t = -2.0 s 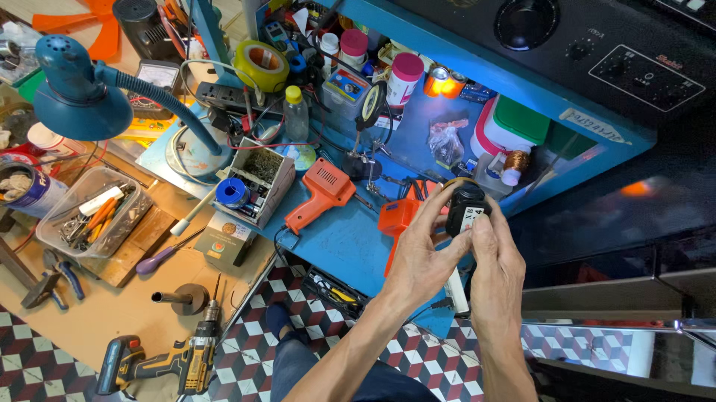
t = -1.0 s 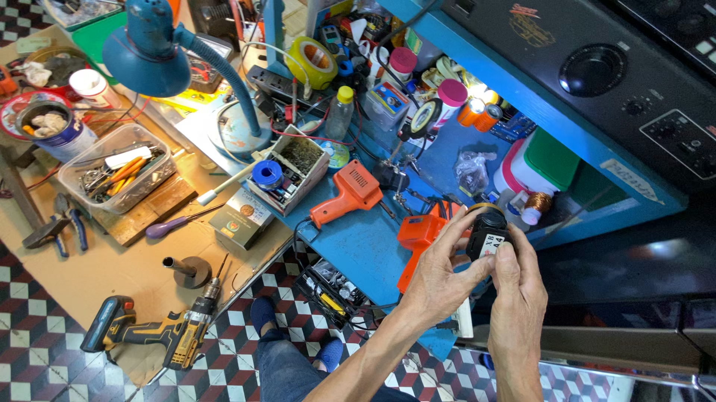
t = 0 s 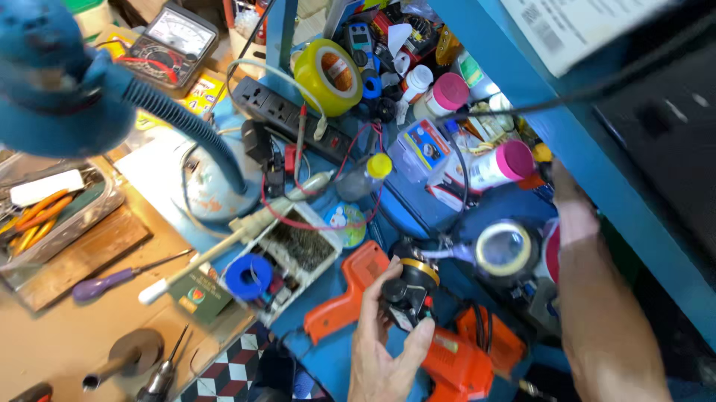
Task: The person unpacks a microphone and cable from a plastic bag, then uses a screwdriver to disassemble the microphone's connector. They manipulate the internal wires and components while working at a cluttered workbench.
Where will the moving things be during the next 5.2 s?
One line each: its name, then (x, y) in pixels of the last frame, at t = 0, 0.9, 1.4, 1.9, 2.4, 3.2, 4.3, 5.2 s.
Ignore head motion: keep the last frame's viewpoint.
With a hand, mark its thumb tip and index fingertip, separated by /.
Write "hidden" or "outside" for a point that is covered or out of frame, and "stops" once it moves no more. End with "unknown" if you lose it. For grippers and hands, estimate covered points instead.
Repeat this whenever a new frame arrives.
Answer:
black headlamp with gold rim: (409, 293) (409, 270) (427, 239) (424, 245) (426, 367) outside outside outside
yellowish clear plastic bag: hidden hidden hidden hidden (548, 294) outside outside outside
coiled dark blue cable: hidden hidden hidden hidden (562, 301) outside outside outside
black microphone with gold mesh head: hidden hidden hidden hidden (546, 306) outside outside hidden
left hand: (428, 325)/(395, 272) (424, 291)/(395, 255) (442, 264)/(414, 223) (439, 270)/(413, 224) (445, 394)/(425, 329) outside outside outside/(1, 272)
right hand: (563, 148)/(564, 150) (533, 161)/(538, 164) (566, 167)/(569, 170) (618, 198)/(621, 198) (630, 315)/(620, 307) outside outside outside

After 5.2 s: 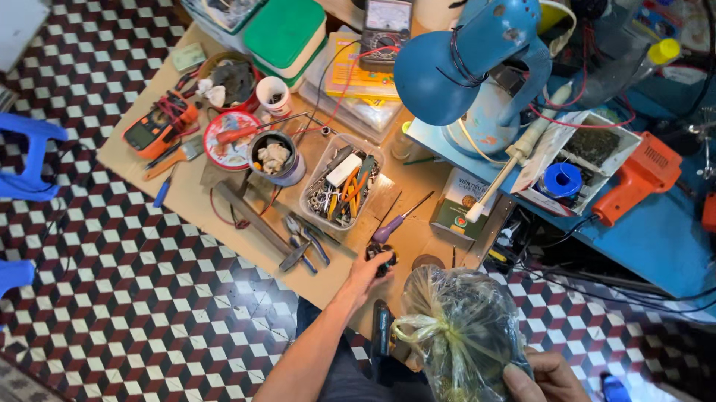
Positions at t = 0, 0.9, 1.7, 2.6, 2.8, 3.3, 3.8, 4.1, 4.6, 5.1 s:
black headlamp with gold rim: (380, 258) hidden hidden (384, 241) stops
yellowish clear plastic bag: (461, 333) (347, 218) (344, 194) (337, 178) (335, 172) (338, 168) (339, 168) (346, 172) (350, 166) (352, 163)
coiled dark blue cable: (470, 329) (250, 193) (296, 157) (295, 86) stops
left hand: (389, 253)/(387, 251) (333, 184)/(352, 194) (330, 169)/(336, 175) (332, 165)/(332, 164) (333, 159)/(332, 160) (332, 159)/(331, 157) (330, 138)/(343, 132) (326, 141)/(337, 137) (314, 153)/(319, 149) (282, 129)/(289, 130)
right hand: (516, 366)/(516, 365) (351, 290)/(359, 279) (367, 201)/(374, 198) (361, 191)/(369, 190) (360, 188)/(368, 187) (336, 190)/(352, 179) (345, 193)/(352, 194) (377, 232)/(380, 232) (375, 199)/(384, 190) (353, 221)/(397, 204)

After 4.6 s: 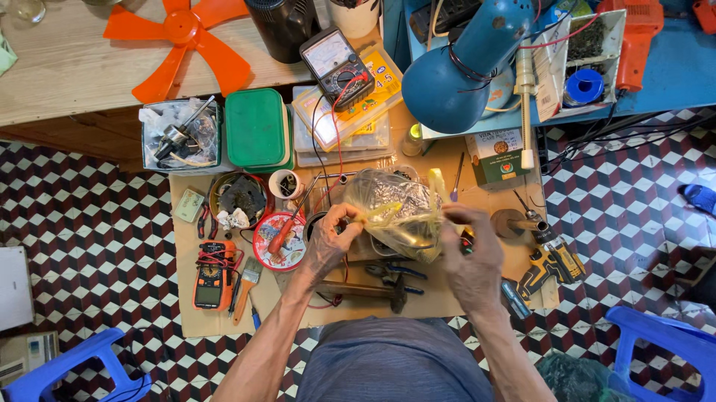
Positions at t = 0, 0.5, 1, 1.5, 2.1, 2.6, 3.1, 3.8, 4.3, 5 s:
yellowish clear plastic bag: (397, 214) (390, 208) (396, 209) (403, 215) (424, 260) (353, 251) (289, 323) (228, 277) (237, 206) (238, 209)
coiled dark blue cable: (397, 207) (397, 207) (394, 215) (364, 229) (326, 334) (359, 295) (442, 238) (346, 275) (326, 259) (426, 271)
black microphone with gold mesh head: hidden hidden hidden hidden (406, 307) hidden hidden (419, 299) (402, 324) (440, 334)
clear plastic tub of tools: (394, 179) (394, 179) (394, 179) (394, 179) (394, 179) (394, 179) (394, 179) (394, 179) (394, 179) (395, 211)
left hand: (358, 225)/(357, 218) (330, 230)/(335, 226) (342, 229)/(347, 230) (316, 201)/(330, 183) (379, 222)/(389, 211) (281, 231)/(291, 224) (223, 340)/(236, 331) (213, 310)/(207, 297) (263, 234)/(259, 215) (379, 236)/(368, 213)
right hand: (444, 226)/(444, 214) (421, 248)/(442, 207) (384, 224)/(381, 198) (404, 230)/(404, 198) (412, 248)/(397, 218) (418, 263)/(414, 244) (531, 211)/(511, 189) (429, 228)/(422, 215) (427, 253)/(428, 243) (484, 280)/(492, 272)

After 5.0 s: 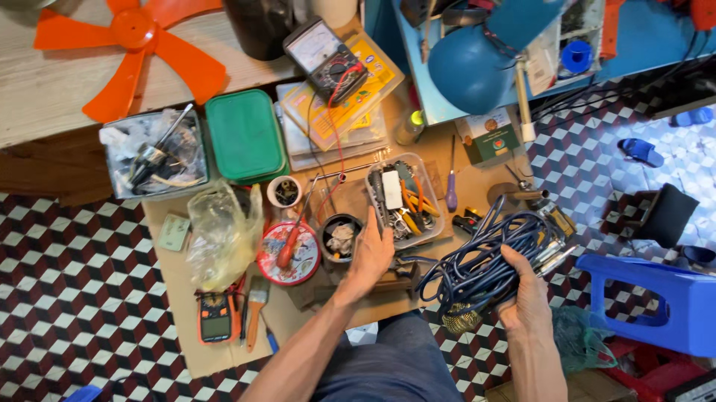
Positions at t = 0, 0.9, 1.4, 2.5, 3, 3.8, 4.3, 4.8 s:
coiled dark blue cable: (492, 262) (489, 288) (496, 295) (411, 246) (386, 215) (353, 218) (362, 195) (361, 214)
black microphone with gold mesh head: (468, 313) (522, 309) (526, 315) (522, 249) (470, 223) (488, 220) stops
clear plastic tub of tools: (404, 201) (443, 194) (454, 199) stops
rusty metal pipe with disc base: (507, 195) (507, 195) (507, 195) (507, 195) (507, 195) (514, 188) (606, 171) (512, 171)
left hand: (387, 229)/(368, 208) (407, 227)/(399, 196) (399, 197)/(400, 189) (445, 262)/(418, 238) (404, 212)/(393, 202) (378, 212)/(367, 213) (415, 180)/(367, 170) (551, 181)/(531, 167)
right hand: (505, 253)/(509, 243) (497, 278)/(498, 268) (508, 287)/(509, 278) (444, 224)/(431, 227) (419, 187)/(404, 187) (518, 180)/(526, 178) (642, 168)/(631, 173) (521, 168)/(519, 168)

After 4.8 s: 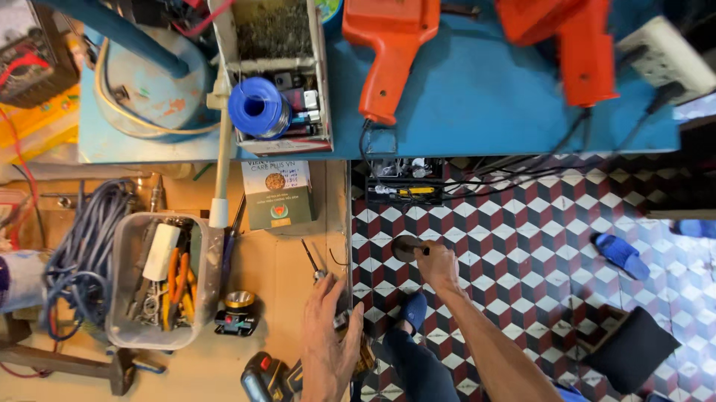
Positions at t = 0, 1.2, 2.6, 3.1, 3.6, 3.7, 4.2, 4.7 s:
black headlamp with gold rim: (236, 315) (236, 315) (236, 315) (236, 315) (234, 368) (223, 380) outside outside
rusty metal pipe with disc base: (408, 248) (354, 255) hidden hidden hidden hidden hidden hidden
yellow and black cordless drill: (293, 374) (304, 377) (313, 209) (302, 234) stops
left hand: (359, 308)/(337, 277) outside (290, 244)/(270, 261) outside outside outside outside outside
right hand: (419, 248)/(423, 245) (333, 367)/(357, 323) (320, 183)/(327, 149) (232, 394)/(262, 339) (219, 390)/(249, 367) outside/(240, 386) outside outside

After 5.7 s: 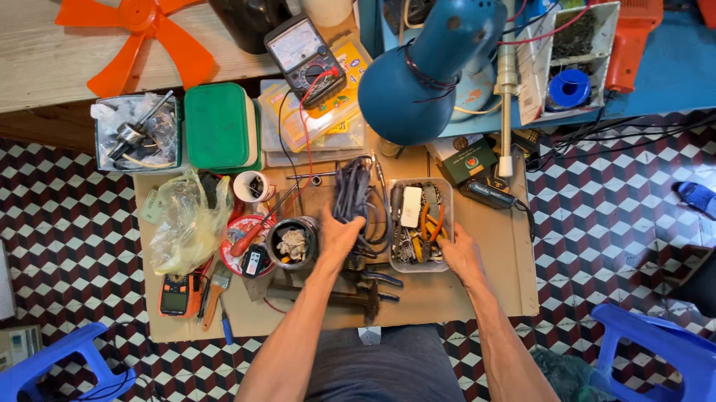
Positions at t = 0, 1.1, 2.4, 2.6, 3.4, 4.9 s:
coiled dark blue cable: (356, 204) (345, 205) (313, 232) (310, 240) (348, 221) (378, 233)
black microphone with gold mesh head: (354, 257) (354, 257) (362, 225) (354, 222) (459, 265) (304, 186)
clear plastic tub of tools: (421, 224) (480, 247) stops
left hand: (360, 219)/(333, 201) (335, 221)/(321, 202) (294, 251)/(288, 226) (290, 257)/(286, 231) (390, 242)/(387, 208) (349, 202)/(357, 206)
right hand: (441, 241)/(445, 223) (506, 264)/(504, 246) (378, 248)/(387, 234) (357, 245)/(364, 226) (461, 302)/(469, 274) (429, 258)/(431, 248)

